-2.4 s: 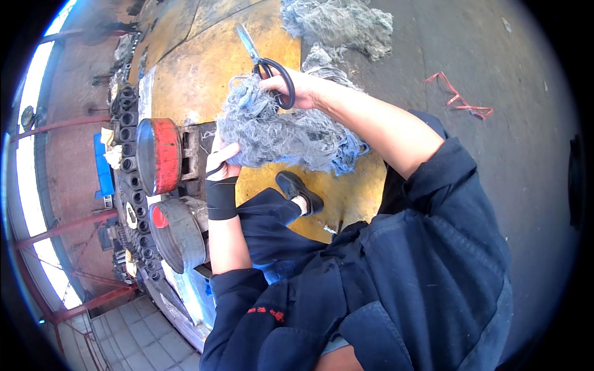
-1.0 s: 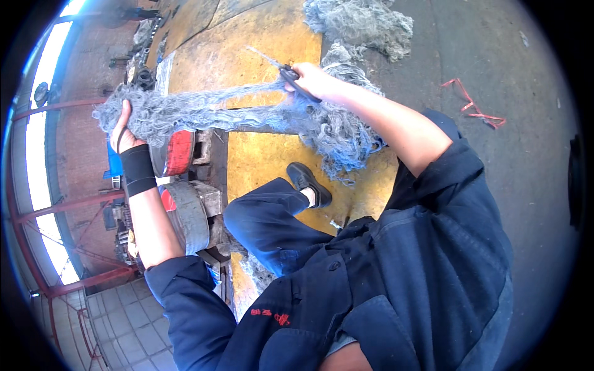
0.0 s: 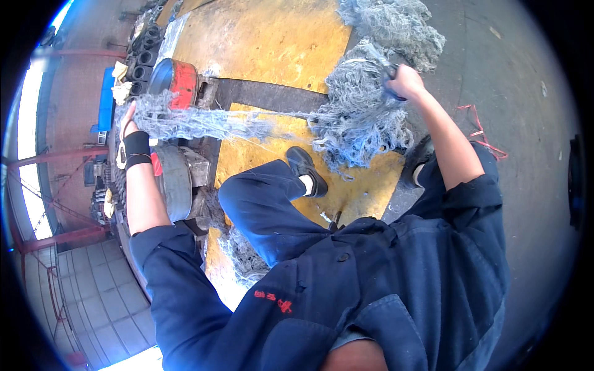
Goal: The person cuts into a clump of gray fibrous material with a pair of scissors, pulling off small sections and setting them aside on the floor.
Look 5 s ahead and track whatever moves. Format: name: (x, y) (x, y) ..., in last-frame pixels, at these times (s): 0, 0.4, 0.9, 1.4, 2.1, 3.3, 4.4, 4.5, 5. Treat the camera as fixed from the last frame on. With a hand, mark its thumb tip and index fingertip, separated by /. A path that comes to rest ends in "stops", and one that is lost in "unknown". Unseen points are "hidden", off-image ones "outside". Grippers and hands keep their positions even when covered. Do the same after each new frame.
black-handled scissors: (392, 78) (286, 75) (293, 87) (307, 75) (289, 77) (362, 78) (396, 52) (401, 51) (423, 57)
small gray fiber tuft: (181, 121) (187, 90) (217, 83) (304, 130) (222, 82) (217, 284) hidden hidden hidden
left hand: (133, 101)/(142, 101) (136, 63)/(149, 55) (170, 46)/(185, 43) (312, 122)/(313, 101) (195, 82)/(201, 65) (206, 288)/(208, 287) (198, 172)/(196, 170) (246, 133)/(241, 126) (393, 132)/(402, 107)
right hand: (390, 81)/(400, 79) (277, 109)/(286, 80) (291, 125)/(297, 109) (312, 103)/(308, 92) (292, 98)/(287, 90) (362, 86)/(375, 78) (388, 33)/(390, 43) (396, 32)/(399, 41) (417, 38)/(415, 44)

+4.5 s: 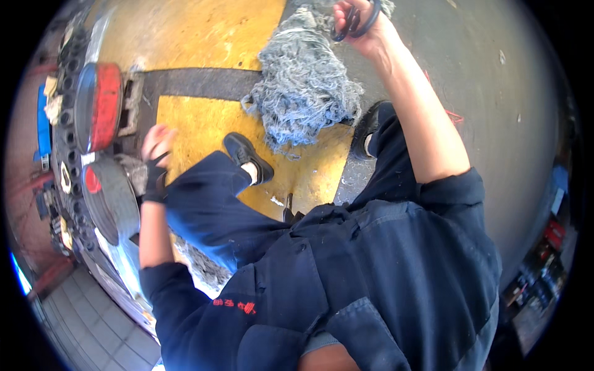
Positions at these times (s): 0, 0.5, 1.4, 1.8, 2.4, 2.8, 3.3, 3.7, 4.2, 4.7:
black-handled scissors: (353, 19) (382, 25) (371, 5) (303, 17) (263, 14) (326, 17) (396, 10) (432, 13) (414, 24) (416, 20)
large blue-gray fiber clump: (302, 85) (302, 85) (307, 84) (295, 84) (291, 74) (307, 80) (311, 74) (318, 82) (326, 67) (312, 72)
left hand: (176, 133)/(169, 126) (339, 104)/(347, 76) (228, 53)/(233, 49) (124, 27)/(139, 11) (74, 47)/(92, 21) (143, 67)/(150, 61) (138, 112)/(146, 121) (154, 110)/(158, 114) (286, 112)/(257, 107) (204, 102)/(205, 95)
right hand: outside/(351, 8) (377, 3)/(373, 10) outside/(343, 6) (296, 33)/(309, 36) (264, 23)/(269, 28) (320, 19)/(330, 30) (402, 4)/(399, 10) (436, 3)/(431, 7) outside/(404, 4) outside/(422, 3)

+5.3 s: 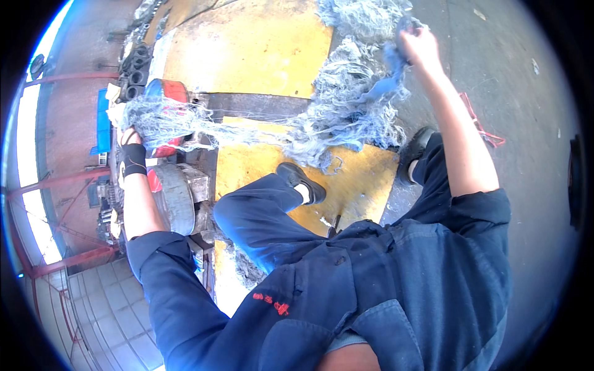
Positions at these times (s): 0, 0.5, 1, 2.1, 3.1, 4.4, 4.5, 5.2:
black-handled scissors: (405, 39) (297, 35) (277, 112) (297, 70) (293, 105) (349, 80) (350, 79) (357, 84)
gray fiber tuft with blue strands: (162, 121) (173, 76) (169, 57) (288, 124) (221, 110) (193, 247) (198, 251) hidden
left hand: (127, 123)/(129, 115) (128, 77)/(129, 64) (122, 64)/(129, 49) (240, 118)/(236, 100) (169, 116)/(163, 97) (179, 261)/(182, 257) (184, 266)/(187, 263) (250, 213)/(247, 208)
right hand: (396, 35)/(402, 39) (279, 58)/(291, 52) (274, 134)/(271, 123) (294, 87)/(298, 84) (305, 121)/(306, 109) (350, 86)/(352, 83) (349, 88)/(350, 84) (356, 98)/(361, 94)

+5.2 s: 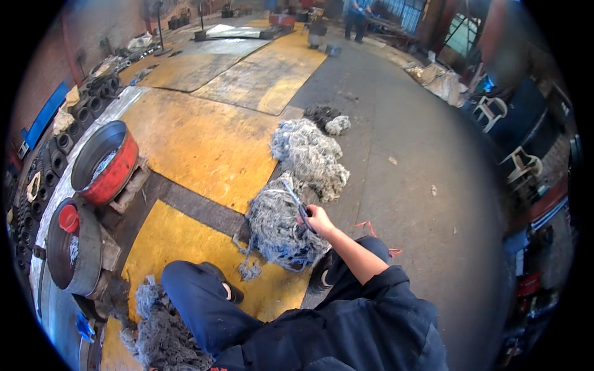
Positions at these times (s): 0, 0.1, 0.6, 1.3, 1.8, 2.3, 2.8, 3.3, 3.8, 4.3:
black-handled scissors: (301, 208) (301, 212) (291, 220) (305, 214) (297, 213) (287, 229) (284, 231) (283, 230) (280, 175) (270, 186)
gray fiber tuft with blue strands: hidden hidden hidden (74, 347) (96, 180) (239, 212) (241, 202) (246, 204) (251, 200) (249, 193)
left hand: (174, 295)/(170, 290) (195, 289)/(192, 282) (220, 292)/(220, 286) (59, 285)/(57, 280) (73, 186)/(76, 178) (232, 203)/(233, 194) (233, 193)/(224, 193) (233, 199)/(225, 198) (237, 211)/(237, 209) (247, 191)/(246, 190)
right hand: (298, 217)/(302, 215) (298, 222)/(301, 220) (284, 230)/(287, 226) (296, 218)/(299, 225) (285, 210)/(290, 220) (283, 235)/(293, 237) (281, 239)/(293, 234) (281, 233)/(292, 237) (269, 186)/(278, 183) (261, 198)/(262, 190)

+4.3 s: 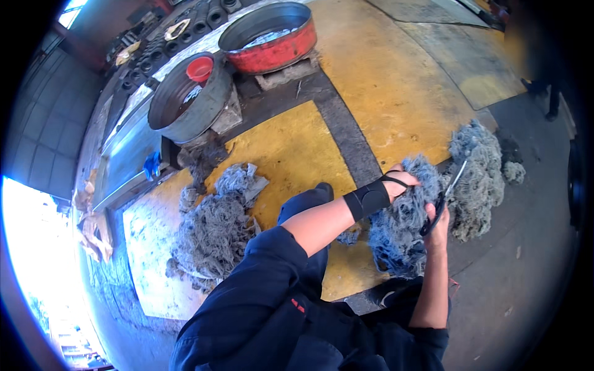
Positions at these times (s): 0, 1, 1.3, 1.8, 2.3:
black-handled scissors: (442, 199) (443, 210) (450, 208) (452, 206) (448, 204)
gray fiber tuft with blue strands: (418, 184) (426, 187) (428, 187) (427, 189) (397, 165)
left hand: (418, 181)/(417, 177) (425, 191)/(421, 194) (422, 186)/(420, 188) (419, 188)/(421, 190) (394, 159)/(403, 153)
right hand: (426, 204)/(431, 192) (438, 195)/(430, 187) (436, 203)/(436, 193) (434, 209)/(436, 197) (429, 197)/(435, 201)

